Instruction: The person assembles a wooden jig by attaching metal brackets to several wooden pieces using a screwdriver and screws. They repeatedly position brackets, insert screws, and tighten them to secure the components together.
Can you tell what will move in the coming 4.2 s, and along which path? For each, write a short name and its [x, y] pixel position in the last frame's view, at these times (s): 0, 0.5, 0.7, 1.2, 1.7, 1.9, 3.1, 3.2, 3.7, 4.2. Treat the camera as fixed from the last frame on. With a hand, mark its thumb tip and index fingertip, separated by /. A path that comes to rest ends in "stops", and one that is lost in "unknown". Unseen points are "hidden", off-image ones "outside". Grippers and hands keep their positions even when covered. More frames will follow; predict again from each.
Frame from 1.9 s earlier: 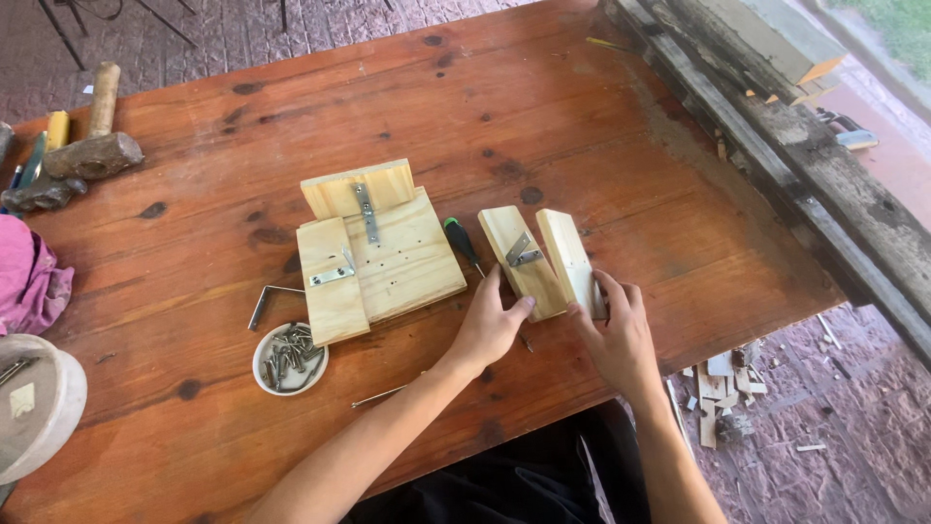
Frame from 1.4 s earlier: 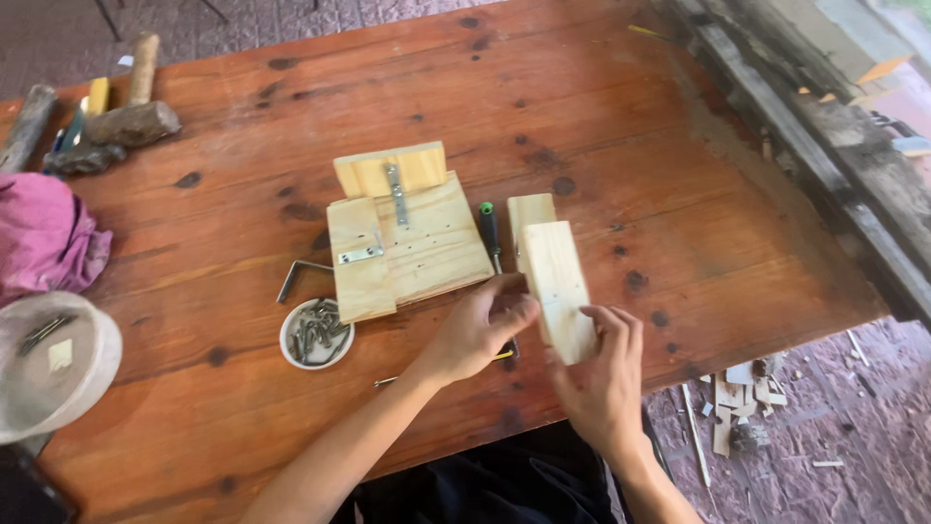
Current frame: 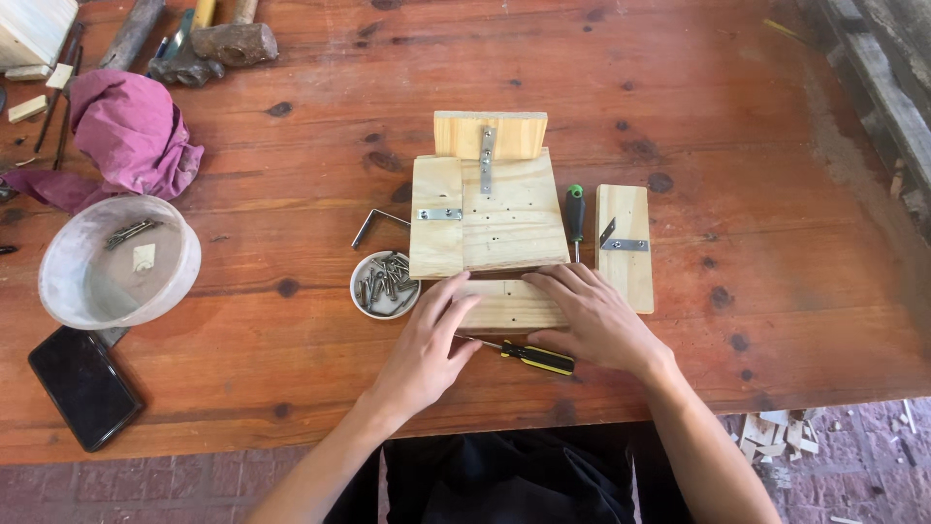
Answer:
metal L-bracket: [374, 214] [374, 214] [374, 214] [370, 217] [376, 212] [456, 242] [499, 298] [500, 297] [499, 297] [495, 304]
left hand: [475, 349]/[477, 308] [465, 348]/[459, 313] [439, 336]/[439, 311] [361, 253]/[354, 240] [361, 244]/[361, 240] [439, 270]/[439, 266] [499, 333]/[479, 323] [499, 333]/[479, 323] [502, 334]/[481, 324] [478, 335]/[455, 330]
right hand: [537, 344]/[534, 290] [531, 347]/[525, 295] [524, 337]/[519, 297] [453, 329]/[446, 306] [473, 299]/[469, 266] [478, 278]/[481, 234] [507, 287]/[509, 282] [508, 287]/[509, 283] [506, 287]/[508, 284] [513, 295]/[523, 287]

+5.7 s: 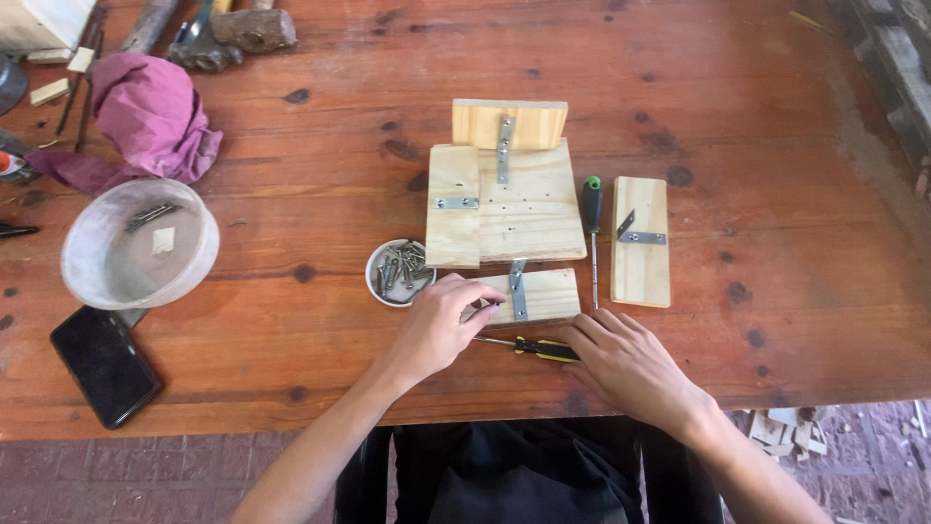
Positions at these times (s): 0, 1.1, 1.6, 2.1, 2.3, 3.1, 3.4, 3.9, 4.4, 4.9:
black and yellow screwdriver: [527, 346] [580, 276] [567, 272] [551, 270] [548, 270] [550, 252] [553, 258] [551, 263] [557, 271] [552, 273]
metal screw: [496, 303] [524, 308] [524, 310] [524, 312] [524, 312] hidden hidden hidden hidden hidden
left hand: [492, 311]/[497, 302] [517, 321]/[524, 303] [519, 321]/[524, 306] [509, 310]/[521, 293] [525, 279]/[531, 257] [576, 258]/[568, 227] [564, 263]/[578, 236] [586, 269]/[571, 239] [580, 284]/[597, 254] [584, 279]/[578, 253]
right hand: [574, 376]/[571, 343] [596, 273]/[586, 244] [569, 279]/[564, 238] [543, 290]/[549, 275] [529, 291]/[544, 272] [526, 284]/[554, 275] [531, 284]/[562, 285] [528, 282]/[558, 282] [544, 287]/[571, 293] [538, 284]/[559, 284]

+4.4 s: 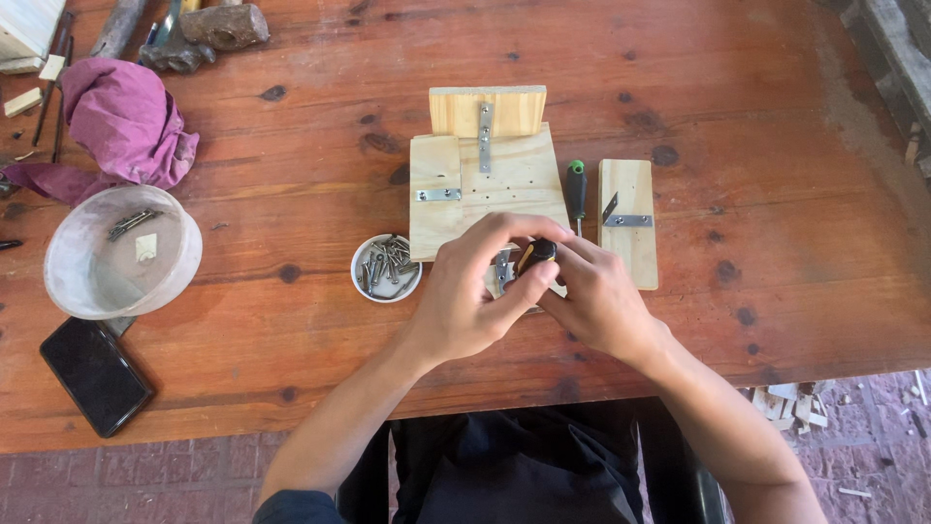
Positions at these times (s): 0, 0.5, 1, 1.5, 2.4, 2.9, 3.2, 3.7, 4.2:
left hand: [550, 271]/[566, 239] [554, 265]/[547, 239] [555, 265]/[559, 229] [570, 256]/[561, 229] [567, 261]/[539, 232] [554, 256]/[560, 238] [559, 270]/[558, 241] [518, 260]/[556, 244] [528, 249]/[554, 230]
right hand: [523, 275]/[551, 280] [517, 272]/[537, 271] [522, 276]/[539, 278] [521, 276]/[537, 276] [520, 276]/[541, 279] [518, 277]/[548, 285] [519, 282]/[533, 273] [523, 287]/[519, 267] [519, 282]/[530, 261]

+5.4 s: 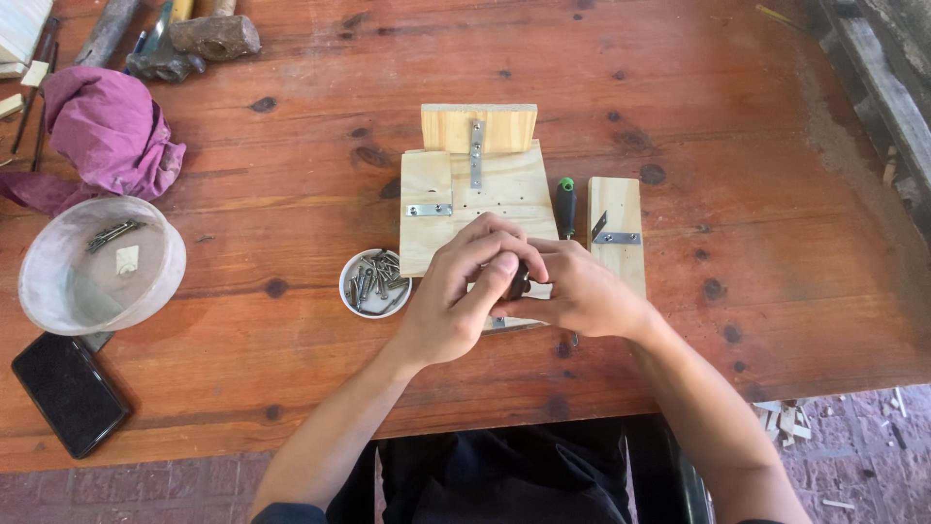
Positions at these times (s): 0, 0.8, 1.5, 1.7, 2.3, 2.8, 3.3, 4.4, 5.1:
black and yellow screwdriver: [516, 281] [516, 300] [517, 302] [513, 295] hidden hidden hidden hidden hidden
left hand: [516, 258]/[540, 264] [515, 285]/[523, 263] [516, 308]/[506, 306] [510, 307]/[497, 305] [510, 312]/[510, 293] [533, 317]/[522, 297] [501, 309]/[495, 313] [516, 312]/[520, 308] [511, 312]/[510, 306]
right hand: [500, 304]/[515, 287] [566, 289]/[500, 263] [571, 286]/[537, 300] [503, 308]/[548, 287] [550, 300]/[511, 299] [539, 295]/[547, 297] [522, 281]/[528, 293] [512, 304]/[540, 296] [530, 294]/[533, 293]

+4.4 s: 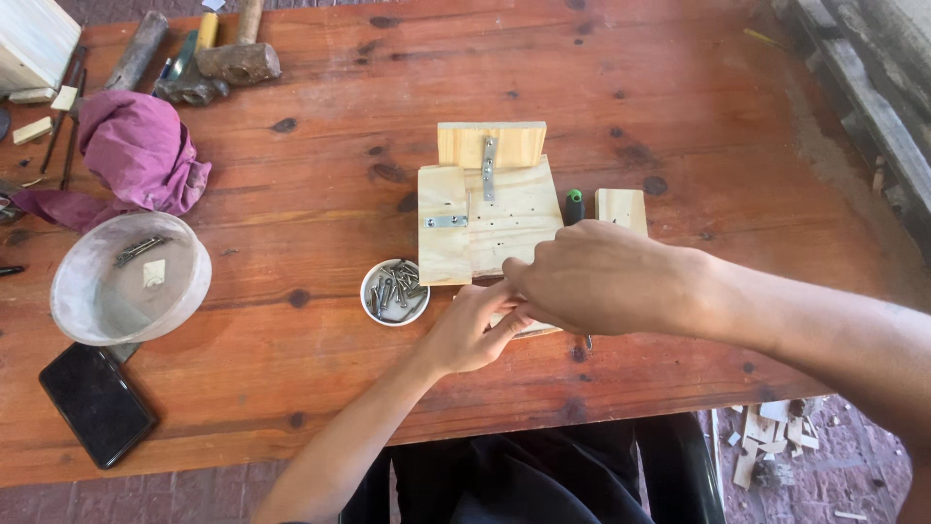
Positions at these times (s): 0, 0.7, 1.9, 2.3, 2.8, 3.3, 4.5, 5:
left hand: [534, 311]/[537, 309] [529, 311]/[527, 307] [522, 310]/[528, 293] [525, 308]/[518, 314] [532, 312]/[522, 297] [530, 314]/[525, 314] [486, 300]/[494, 299] [485, 319]/[491, 308]
right hand: [532, 301]/[557, 295] [548, 293]/[550, 292] [576, 306]/[528, 296] [577, 294]/[538, 293] [523, 296]/[554, 287] [544, 305]/[574, 298] [588, 286]/[587, 284] [576, 297]/[596, 303]

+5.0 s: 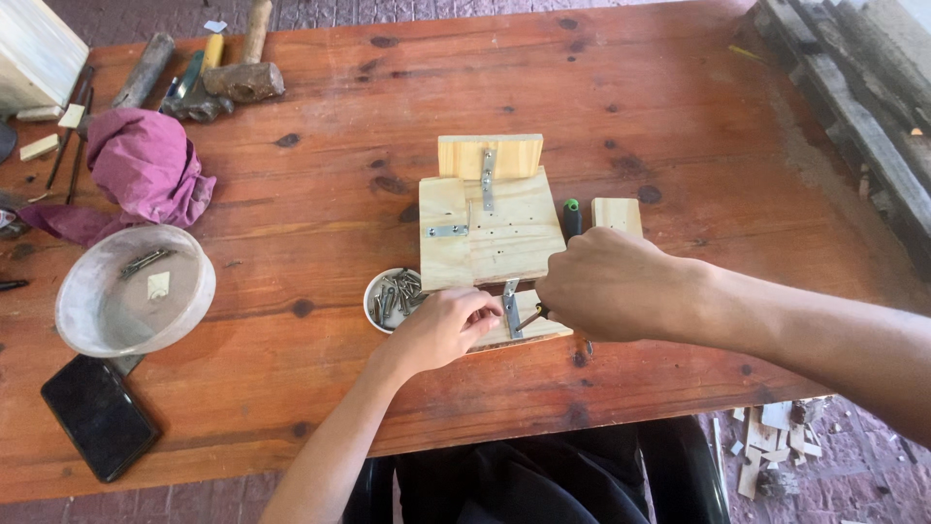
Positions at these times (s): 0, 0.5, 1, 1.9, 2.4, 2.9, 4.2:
black and yellow screwdriver: [538, 313] [595, 255] [564, 269] [568, 269] [568, 269] [568, 269] [585, 249]
metal screw: hidden hidden hidden [506, 324] [506, 309] [504, 301] hidden
left hand: [488, 327]/[493, 316] [450, 315]/[453, 316] [393, 306]/[395, 296] [490, 320]/[494, 317] [499, 322]/[497, 316] [493, 316]/[494, 307] [539, 279]/[534, 237]
right hand: [577, 303]/[597, 308] [603, 281]/[624, 278] [568, 293]/[584, 279] [521, 334]/[517, 314] [522, 312]/[517, 304] [513, 303]/[513, 298] [579, 245]/[607, 204]

